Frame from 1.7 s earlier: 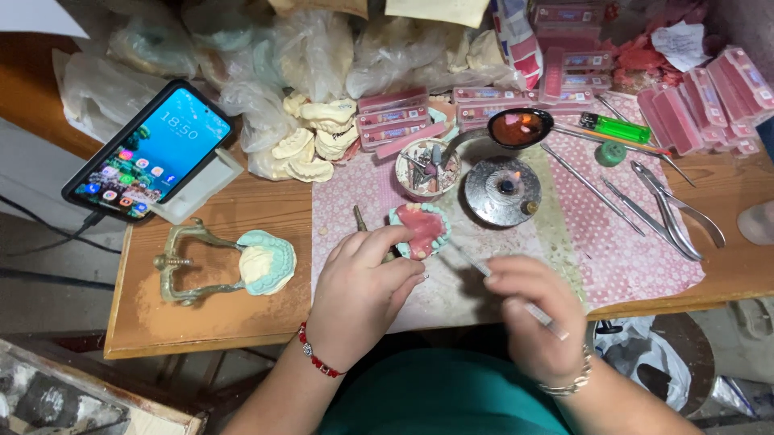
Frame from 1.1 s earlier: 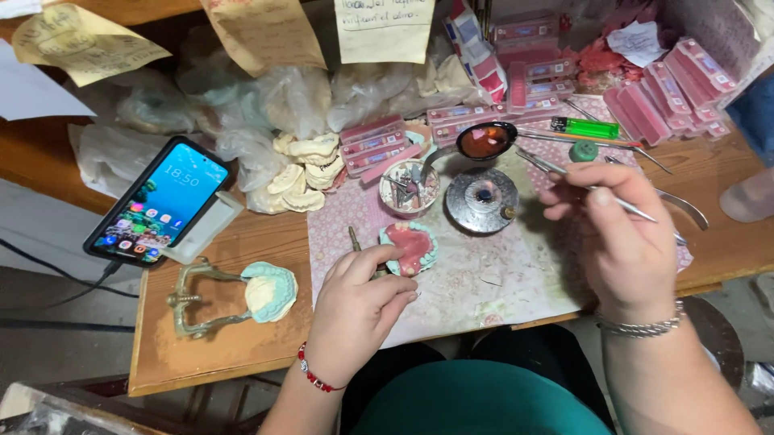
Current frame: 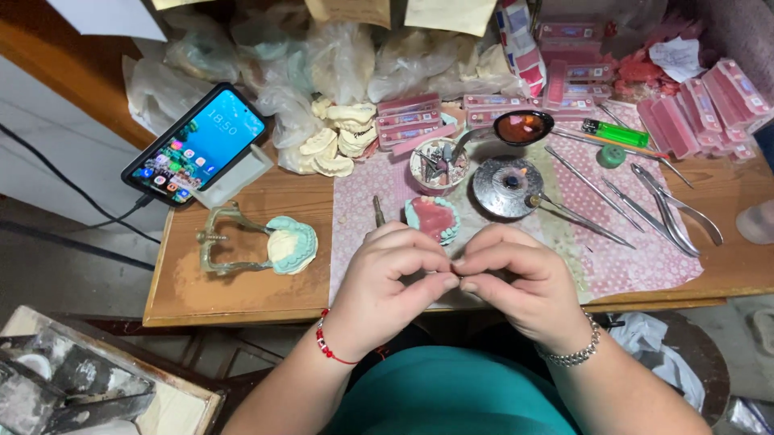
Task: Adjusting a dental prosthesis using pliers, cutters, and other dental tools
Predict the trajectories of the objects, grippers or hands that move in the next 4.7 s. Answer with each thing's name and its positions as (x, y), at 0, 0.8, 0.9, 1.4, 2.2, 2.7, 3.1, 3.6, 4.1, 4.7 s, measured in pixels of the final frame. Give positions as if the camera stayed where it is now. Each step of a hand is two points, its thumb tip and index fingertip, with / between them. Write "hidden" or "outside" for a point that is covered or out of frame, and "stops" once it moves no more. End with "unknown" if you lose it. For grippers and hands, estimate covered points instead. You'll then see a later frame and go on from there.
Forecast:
left hand: (454, 275)/(451, 272) (452, 265)/(452, 259) (450, 263)/(448, 259) (456, 283)/(448, 278) (432, 249)/(437, 237) stops
right hand: (460, 282)/(461, 269) (447, 273)/(461, 278) (454, 279)/(467, 285) (457, 285)/(453, 294) (451, 247)/(451, 254) (454, 247)/(452, 224) (455, 246)/(450, 229) (450, 238)/(444, 225) stops

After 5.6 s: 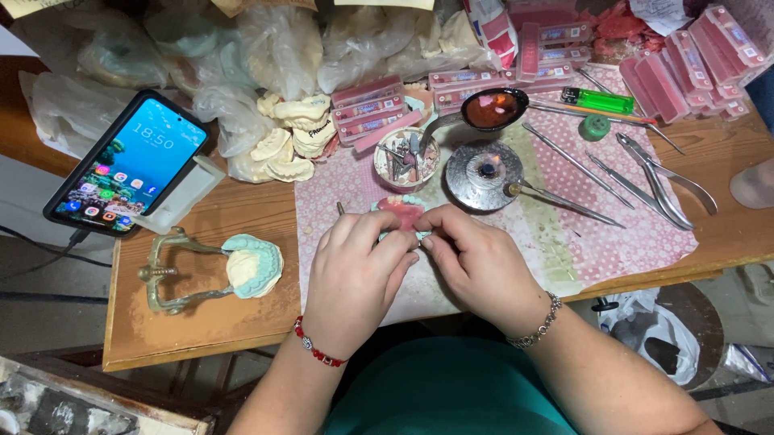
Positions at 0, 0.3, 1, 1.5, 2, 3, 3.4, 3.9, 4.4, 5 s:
left hand: (413, 250)/(412, 243) (412, 252)/(410, 244) (411, 251)/(412, 243) (411, 249)/(410, 246) (410, 248)/(410, 244) (408, 256)/(405, 236) (405, 252)/(405, 239) (403, 257)/(399, 230) (287, 236)/(278, 256) (384, 295)/(386, 281)
right hand: (424, 238)/(414, 227) (424, 238)/(414, 227) (424, 238)/(413, 228) (425, 240)/(417, 228) (423, 239)/(418, 229) (422, 241)/(417, 229) (423, 240)/(418, 229) (428, 247)/(418, 224) (444, 248)/(446, 219) (442, 276)/(436, 270)

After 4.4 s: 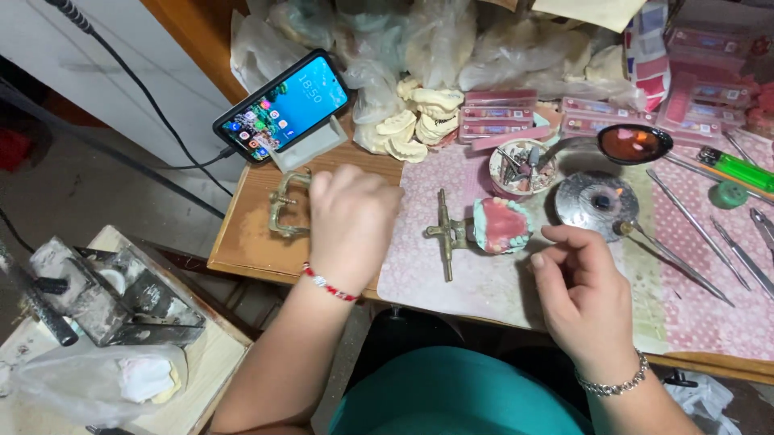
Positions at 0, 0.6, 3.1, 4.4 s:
rotary dental handpiece with pink bur: hidden hidden outside (217, 408)
left hand: (398, 203)/(385, 217) (488, 278)/(495, 266) outside outside
right hand: (541, 261)/(551, 235) (543, 282)/(536, 275) unknown

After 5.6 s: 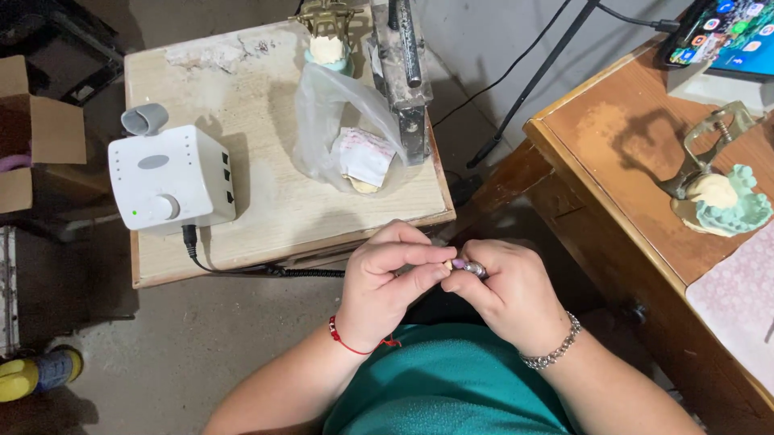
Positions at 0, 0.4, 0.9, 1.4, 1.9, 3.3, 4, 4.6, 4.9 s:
small artificial tooth: (449, 265) (446, 260) (448, 257) stops
rotary dental handpiece with pink bur: (479, 271) (477, 266) (477, 262) (475, 262) (473, 263) (469, 261) (470, 260) (499, 246) (493, 249)
left hand: (452, 269)/(448, 248) (450, 260)/(448, 246) (451, 253)/(450, 242) stops
right hand: (440, 270)/(473, 280) (441, 266)/(474, 278) (444, 259)/(476, 272) (440, 261)/(472, 269) (442, 257)/(469, 274) (445, 254)/(463, 271) (446, 252)/(464, 271) (458, 243)/(463, 256) (450, 244)/(457, 249)

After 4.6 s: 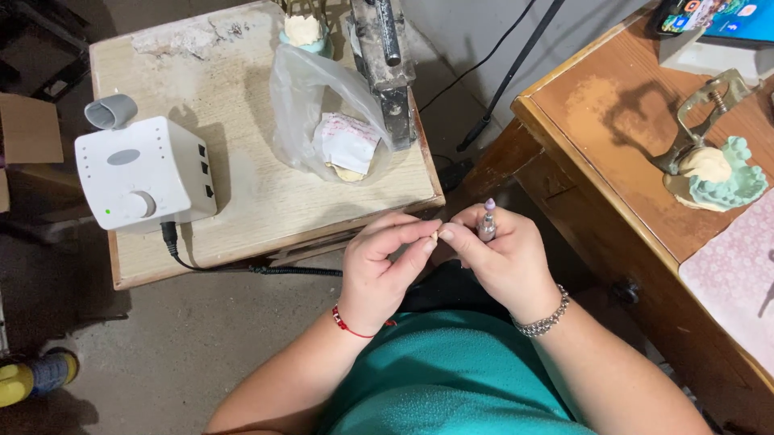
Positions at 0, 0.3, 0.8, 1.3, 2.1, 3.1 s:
rotary dental handpiece with pink bur: (486, 230) (480, 232) (481, 228) (481, 237) (462, 246) (457, 243)
right hand: (443, 227)/(449, 241) (435, 229)/(442, 234) (437, 226)/(446, 226) (438, 226)/(449, 228) (428, 245)/(455, 254) (428, 243)/(453, 251)

